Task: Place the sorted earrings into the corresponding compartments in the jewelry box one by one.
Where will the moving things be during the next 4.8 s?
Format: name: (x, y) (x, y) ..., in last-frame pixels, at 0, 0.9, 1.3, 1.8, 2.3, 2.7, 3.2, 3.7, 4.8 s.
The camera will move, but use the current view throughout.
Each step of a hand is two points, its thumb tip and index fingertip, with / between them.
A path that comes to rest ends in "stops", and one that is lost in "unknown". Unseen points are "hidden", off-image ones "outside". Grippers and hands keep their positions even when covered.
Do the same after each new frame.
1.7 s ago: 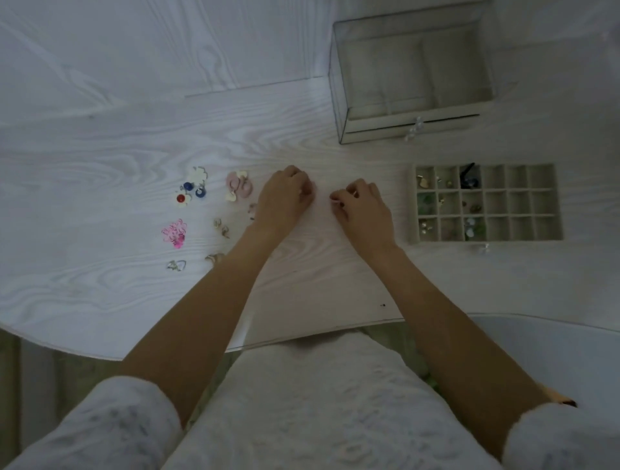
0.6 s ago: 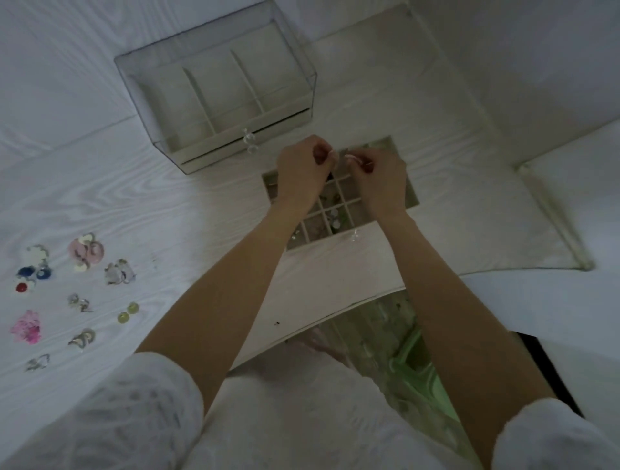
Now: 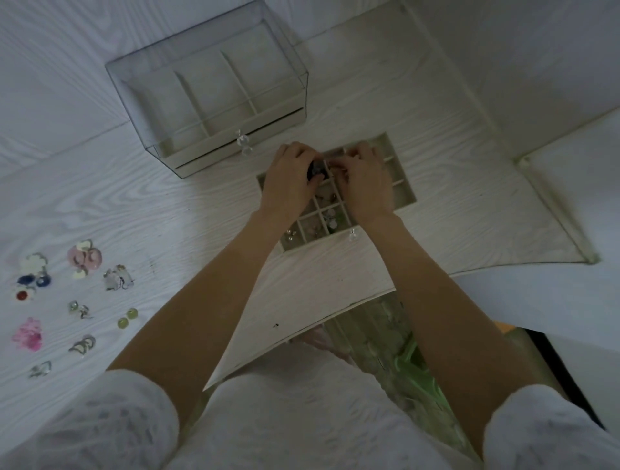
translucent lilac earrings: (117, 278) (117, 278) (117, 278) (119, 276) (197, 252) (266, 230) (346, 177) (344, 184) (347, 186)
left hand: (317, 178)/(317, 159) (307, 183)/(315, 173) (164, 281)/(166, 262) (110, 286)/(92, 261) (139, 275)/(143, 263) (257, 233)/(255, 221) (344, 184)/(343, 167) (336, 194)/(340, 180) (120, 331)/(115, 322)
right hand: (338, 164)/(334, 160) (341, 175)/(334, 166) (210, 272)/(195, 262) (123, 283)/(115, 266) (185, 261)/(185, 255) (281, 231)/(276, 224) (352, 177)/(352, 172) (357, 190)/(348, 190) (132, 315)/(130, 308)

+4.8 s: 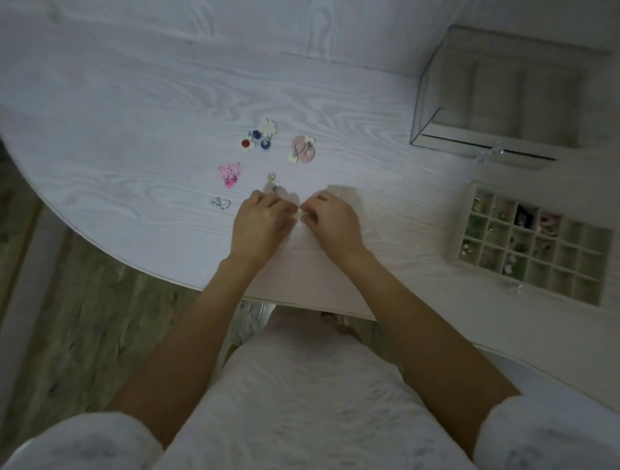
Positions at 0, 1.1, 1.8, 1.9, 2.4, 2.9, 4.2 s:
round olive-yellow earrings: (298, 212) (541, 275) (537, 276) stops
small silver pearl earrings: (273, 181) (273, 181) (273, 181) (273, 181) (273, 181) (274, 181) (468, 265)
left hand: (288, 219)/(288, 211) (534, 273)/(536, 266) (537, 262)/(531, 260) (520, 247)/(515, 246) (261, 217)/(256, 205) (266, 183)/(267, 175) (452, 257)/(456, 254)
right hand: (305, 215)/(303, 208) (547, 280)/(549, 276) (555, 280)/(545, 272) (533, 264)/(525, 257) (323, 208)/(315, 197) (274, 183)/(282, 180) (475, 274)/(476, 273)

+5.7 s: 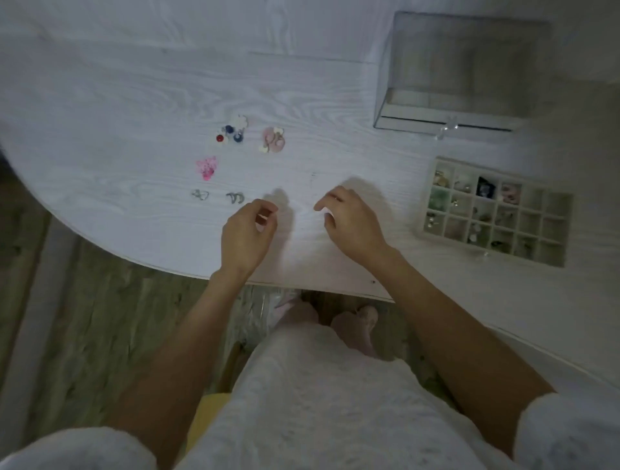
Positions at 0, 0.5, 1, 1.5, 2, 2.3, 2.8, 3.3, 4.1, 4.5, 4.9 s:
pink disc and white earrings: (272, 140) (275, 139) (302, 173) (374, 214) (527, 216) stops
left hand: (273, 213)/(275, 211) (264, 152)/(261, 123) (290, 174)/(292, 170) (347, 206)/(352, 203) (520, 217)/(526, 213) (526, 219)/(533, 211) (519, 221)/(520, 215) (505, 220)/(514, 208) (497, 228)/(506, 213) (283, 222)/(285, 211) (228, 211)/(226, 186)
right hand: (331, 211)/(318, 204) (270, 147)/(281, 122) (314, 177)/(314, 175) (369, 216)/(378, 201) (533, 223)/(548, 208) (528, 237)/(535, 213) (536, 224)/(533, 225) (535, 222)/(534, 223) (545, 218)/(537, 219) (339, 212)/(330, 205) (239, 208)/(239, 188)

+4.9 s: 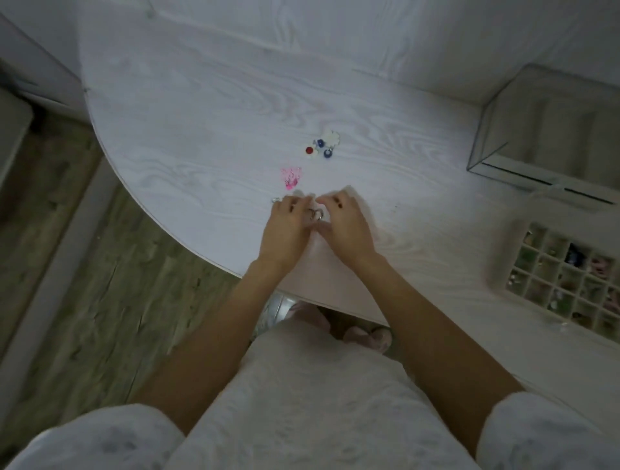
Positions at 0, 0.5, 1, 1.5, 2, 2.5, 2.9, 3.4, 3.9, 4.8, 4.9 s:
metal crescent hoop earrings: (317, 214) (347, 228) (593, 292) hidden hidden hidden (539, 239) stops
white flower earrings with red and blue beads: (323, 145) (323, 145) (323, 145) (323, 145) (323, 145) (323, 145) (323, 145) (319, 147) (342, 159) (571, 247) (569, 246)
beige compartment jewelry tray: (581, 286) (581, 286) (581, 286) (581, 286) (565, 278) (498, 250) (504, 255) stops
left hand: (306, 226)/(308, 200) (340, 226)/(341, 223) (589, 297)/(593, 284) (619, 277)/outside (597, 281)/(607, 264) (539, 245)/(542, 232) (383, 206)/(390, 204) (310, 148)/(308, 140) (339, 166)/(340, 149) (576, 249)/(576, 242) (576, 251)/(578, 238)
right hand: (317, 225)/(319, 205) (354, 230)/(357, 224) (609, 300)/(612, 295) outside outside/(619, 270) (549, 263)/(541, 252) (434, 224)/(417, 207) (328, 153)/(324, 119) (354, 164)/(353, 150) (588, 254)/(591, 244) (580, 255)/(586, 242)

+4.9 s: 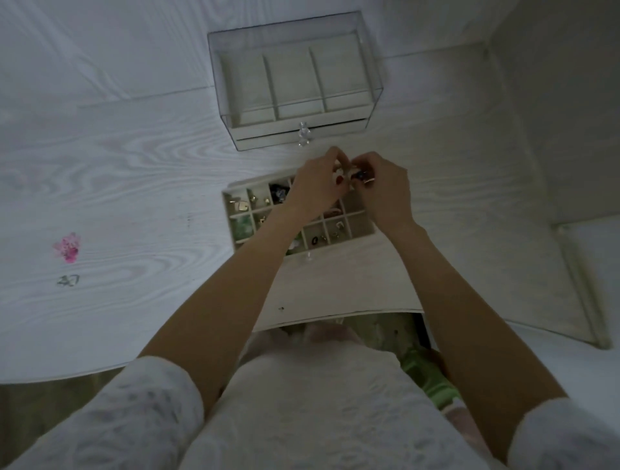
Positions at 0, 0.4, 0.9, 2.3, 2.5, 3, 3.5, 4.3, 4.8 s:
bright pink earrings: (68, 248) (68, 248) (68, 248) (68, 248) (68, 248) (68, 247) (69, 246) (83, 239) (324, 208)
left hand: (346, 179)/(344, 166) (340, 179)/(340, 168) (337, 178)/(337, 173) (320, 189)/(323, 180) (206, 232)/(212, 223) (69, 250)/(51, 239) (68, 256)/(60, 237) (79, 245)/(81, 241) (320, 215)/(314, 206)
right hand: (355, 180)/(353, 166) (356, 181)/(350, 165) (360, 167)/(356, 163) (341, 179)/(340, 174) (242, 217)/(230, 199) (76, 245)/(68, 228) (84, 236)/(76, 228) (92, 239)/(90, 234) (319, 209)/(325, 207)

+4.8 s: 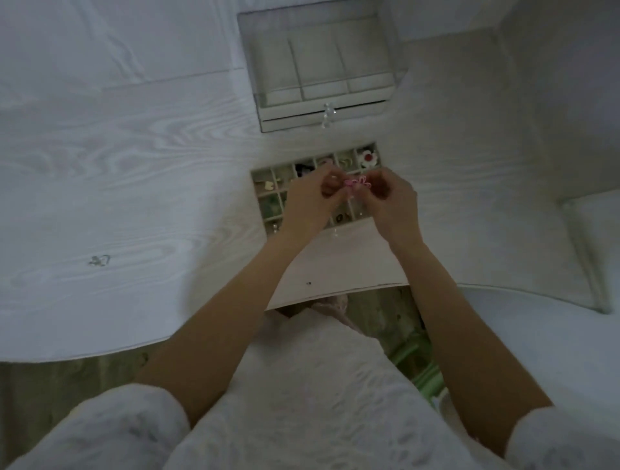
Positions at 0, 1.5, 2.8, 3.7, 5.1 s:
bright pink earrings: (356, 183) (375, 182) hidden (377, 179) (377, 179)
thin silver wire earrings: (100, 261) (100, 261) (100, 261) (102, 261) (390, 200)
left hand: (352, 190)/(346, 182) (361, 178)/(364, 171) (327, 176)/(327, 174) (97, 262)/(95, 257) (386, 202)/(387, 197)
right hand: (352, 185)/(357, 182) (387, 179)/(382, 182) (362, 180)/(351, 174) (106, 263)/(109, 257) (391, 202)/(394, 200)

